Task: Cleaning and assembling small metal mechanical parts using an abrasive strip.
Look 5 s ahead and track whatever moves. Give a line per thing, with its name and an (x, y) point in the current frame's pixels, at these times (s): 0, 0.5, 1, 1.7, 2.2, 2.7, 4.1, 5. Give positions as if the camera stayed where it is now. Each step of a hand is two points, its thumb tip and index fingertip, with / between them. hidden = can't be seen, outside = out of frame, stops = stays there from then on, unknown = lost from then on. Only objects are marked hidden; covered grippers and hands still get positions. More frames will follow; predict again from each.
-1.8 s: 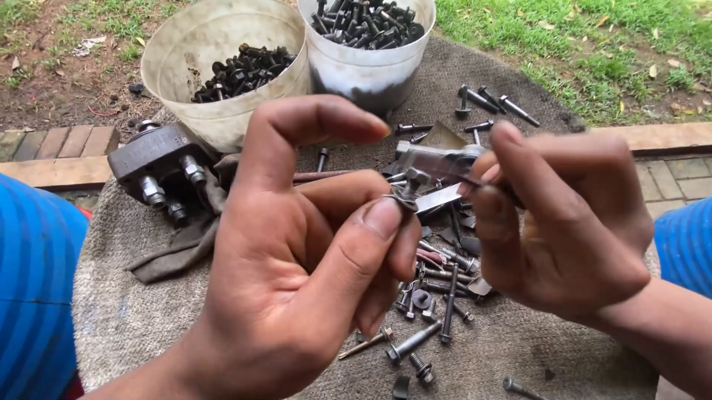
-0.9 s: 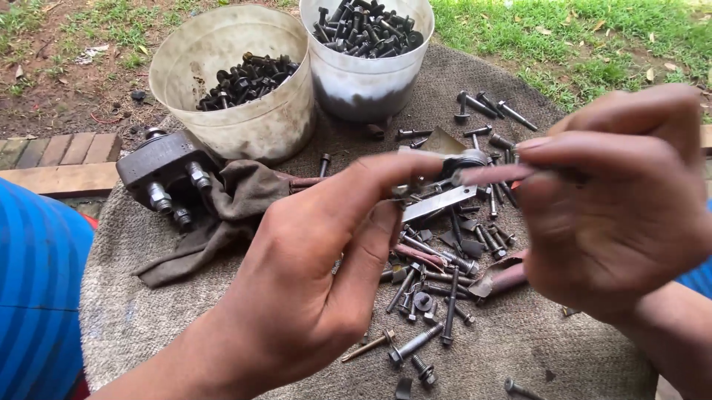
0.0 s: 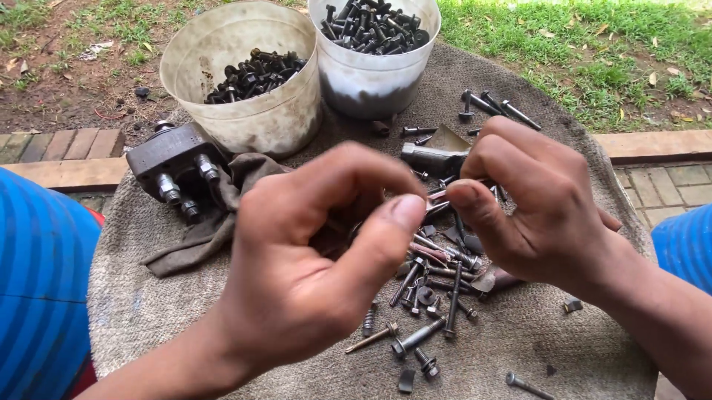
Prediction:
small flanged hex bolt: hidden hidden hidden (434, 217) (442, 196) (451, 204) (413, 193) (453, 237)
pink abrasive strip: (443, 193) (457, 180) (500, 174) (453, 202) (436, 217) (467, 199) (466, 196) (484, 221)
left hand: (420, 207)/(421, 218) (416, 192)/(435, 137) (404, 234)/(397, 221) (445, 238)/(433, 179) (429, 228)/(395, 190) (438, 230)/(424, 175) (426, 207)/(430, 175) (439, 235)/(462, 186)
right hand: (457, 194)/(480, 197) (466, 195)/(487, 202) (498, 198)/(514, 191) (479, 203)/(460, 184) (452, 225)/(461, 208) (467, 215)/(474, 197) (464, 200)/(461, 197) (467, 232)/(465, 247)

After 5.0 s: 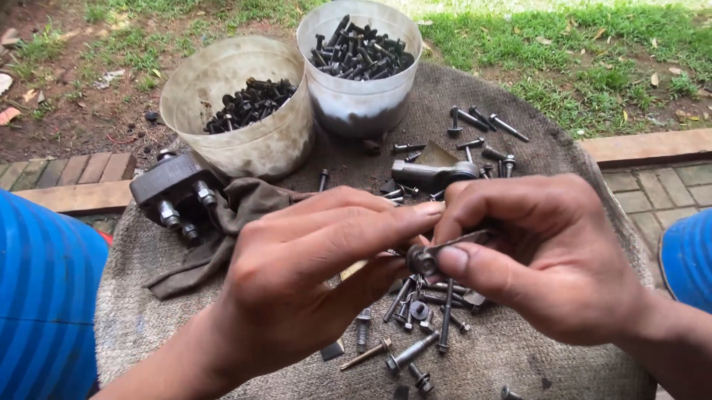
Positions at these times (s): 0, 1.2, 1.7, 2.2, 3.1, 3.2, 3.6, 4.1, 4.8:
small flanged hex bolt: (422, 260) (398, 229) (402, 228) (410, 227) (409, 229) (408, 232) (406, 234) (405, 235) (411, 244)
pink abrasive strip: (458, 241) (438, 234) (439, 238) (443, 236) (443, 233) (444, 244) (444, 253) (448, 250) (456, 253)
left hand: (410, 257)/(427, 212) (388, 233)/(390, 214) (389, 236)/(388, 222) (395, 233)/(397, 223) (395, 241)/(385, 221) (398, 243)/(386, 225) (393, 242)/(368, 242) (395, 244)/(371, 242) (400, 254)/(369, 260)
right hand: (442, 253)/(443, 266) (421, 240)/(437, 251) (420, 244)/(436, 259) (426, 242)/(445, 257) (427, 241)/(447, 257) (426, 253)/(445, 267) (428, 263)/(444, 274) (431, 259)/(450, 274) (444, 261)/(460, 274)

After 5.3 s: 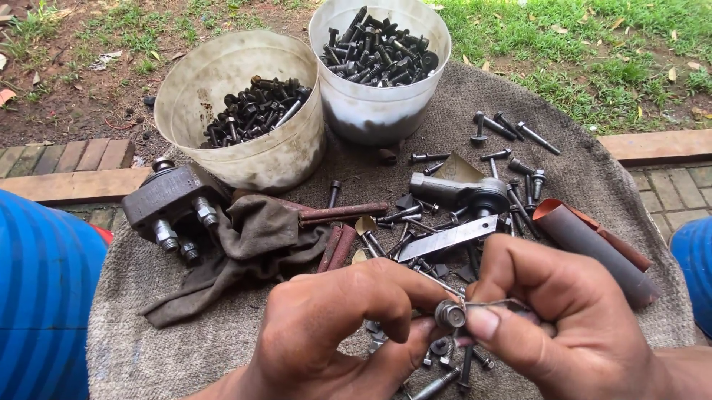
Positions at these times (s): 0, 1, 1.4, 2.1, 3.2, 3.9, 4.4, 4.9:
small flanged hex bolt: (451, 314) (421, 294) (410, 308) hidden hidden hidden (429, 302) (430, 303)
pink abrasive strip: (489, 303) hidden hidden hidden hidden hidden (414, 261) (414, 261)
flat steel blade: (447, 239) (480, 262) (494, 272) (467, 300) (462, 304) (462, 317) (479, 322) (482, 329)
left hand: (430, 320)/(398, 335) (424, 298)/(432, 286) (418, 308)/(420, 297) (434, 322)/(429, 313) (429, 314)/(424, 301) (424, 297)/(417, 293) (427, 303)/(419, 295) (432, 318)/(421, 301)
right hand: (476, 316)/(489, 326) (436, 263)/(440, 255) (515, 284)/(460, 256) (472, 311)/(460, 317) (469, 325)/(453, 309) (464, 330)/(438, 263) (465, 329)/(446, 279) (469, 339)/(454, 289)

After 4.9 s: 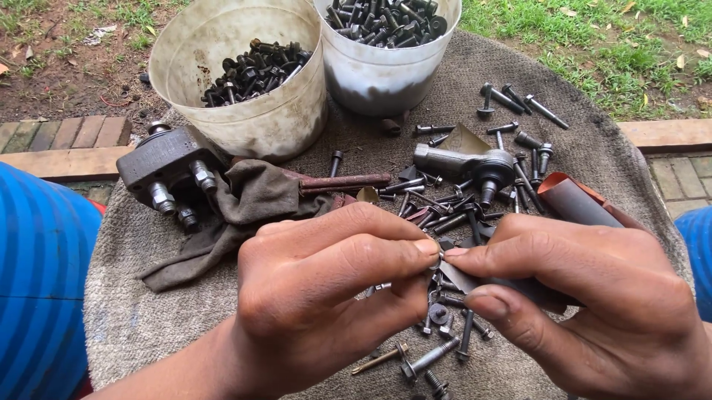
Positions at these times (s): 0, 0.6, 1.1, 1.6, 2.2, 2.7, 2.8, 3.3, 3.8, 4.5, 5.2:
small flanged hex bolt: (436, 259) (438, 277) (443, 293) (444, 303) (450, 308) (447, 308) (450, 318) (452, 348) (453, 344) (453, 332) (450, 324)
flat steel blade: (489, 286) (497, 304) (497, 313) (529, 286) (493, 331) (493, 327) (494, 337) (493, 364) (498, 358) (501, 337) (505, 328)
left hand: (438, 274)/(428, 257) (447, 290)/(435, 272) (455, 310)/(443, 279) (459, 313)/(443, 294) (459, 324)/(456, 298) (462, 319)/(447, 302) (460, 338)/(448, 314) (460, 364)/(458, 341) (454, 355)/(465, 336) (449, 335)/(464, 324) (443, 333)/(458, 317)
right hand: (474, 300)/(460, 252) (484, 325)/(453, 280) (493, 336)/(461, 275) (528, 305)/(496, 241) (485, 346)/(461, 298) (492, 346)/(463, 303) (498, 357)/(455, 312) (510, 379)/(463, 334) (512, 379)/(460, 322) (515, 357)/(473, 304) (511, 345)/(478, 297)

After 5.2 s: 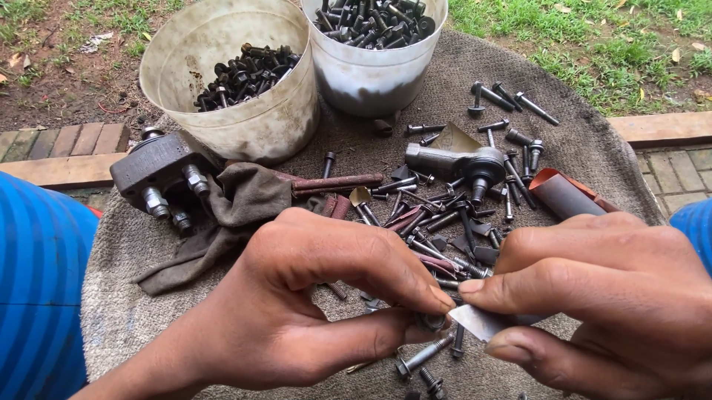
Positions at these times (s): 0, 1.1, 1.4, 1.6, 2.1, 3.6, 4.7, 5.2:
small flanged hex bolt: (433, 319) (429, 318) (430, 305) (411, 260) (415, 263) (426, 262) (420, 265) (425, 274)
flat steel blade: (489, 322) (497, 305) (504, 228) (461, 193) (496, 194) (449, 246) (462, 250) (460, 282)
left hand: (427, 328)/(441, 312) (431, 329)/(443, 312) (430, 313)/(443, 283) (412, 249)/(422, 239) (422, 267)/(422, 241) (421, 253)/(421, 255) (412, 266)/(434, 218) (428, 267)/(415, 265)
right hand: (496, 339)/(464, 293) (499, 325)/(464, 278) (481, 254)/(473, 199) (441, 211)/(432, 180) (483, 202)/(466, 190) (457, 265)/(444, 216) (475, 256)/(452, 224) (452, 287)/(434, 259)

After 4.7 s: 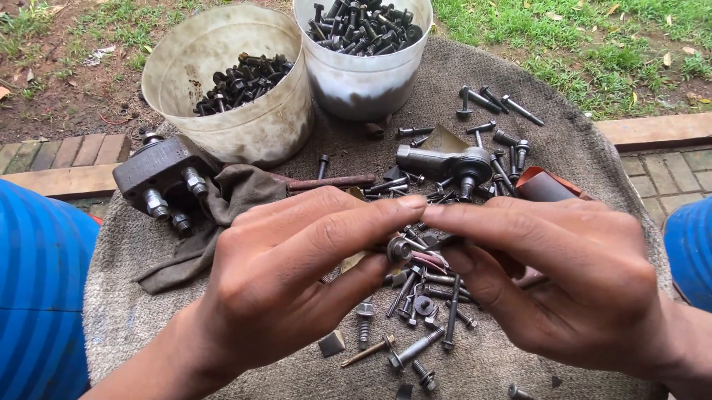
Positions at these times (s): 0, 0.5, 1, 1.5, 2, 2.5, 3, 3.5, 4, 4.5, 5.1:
small flanged hex bolt: (399, 249) (404, 258) (397, 253) (396, 261) (399, 261) (411, 259) (417, 261) (415, 266) (409, 251) (410, 253) (367, 210)
flat steel blade: (442, 239) (441, 269) (441, 252) (432, 263) (433, 263) (440, 257) (447, 256) (445, 265) (450, 230) (447, 249) (466, 175)
left hand: (393, 251)/(410, 205) (407, 252)/(395, 250) (399, 253)/(387, 256) (392, 271)/(387, 276) (397, 268)/(388, 281) (409, 263)/(399, 257) (422, 279)/(414, 242) (407, 287)/(427, 253) (420, 269)/(411, 236) (419, 270)/(424, 236) (386, 218)/(376, 201)
right hand: (454, 244)/(433, 214) (434, 274)/(417, 248) (438, 267)/(422, 249) (434, 278)/(405, 254) (427, 275)/(408, 261) (435, 271)/(413, 256) (447, 273)/(447, 226) (452, 284)/(453, 237) (437, 255)/(450, 199) (442, 260)/(439, 237) (453, 184)/(433, 169)

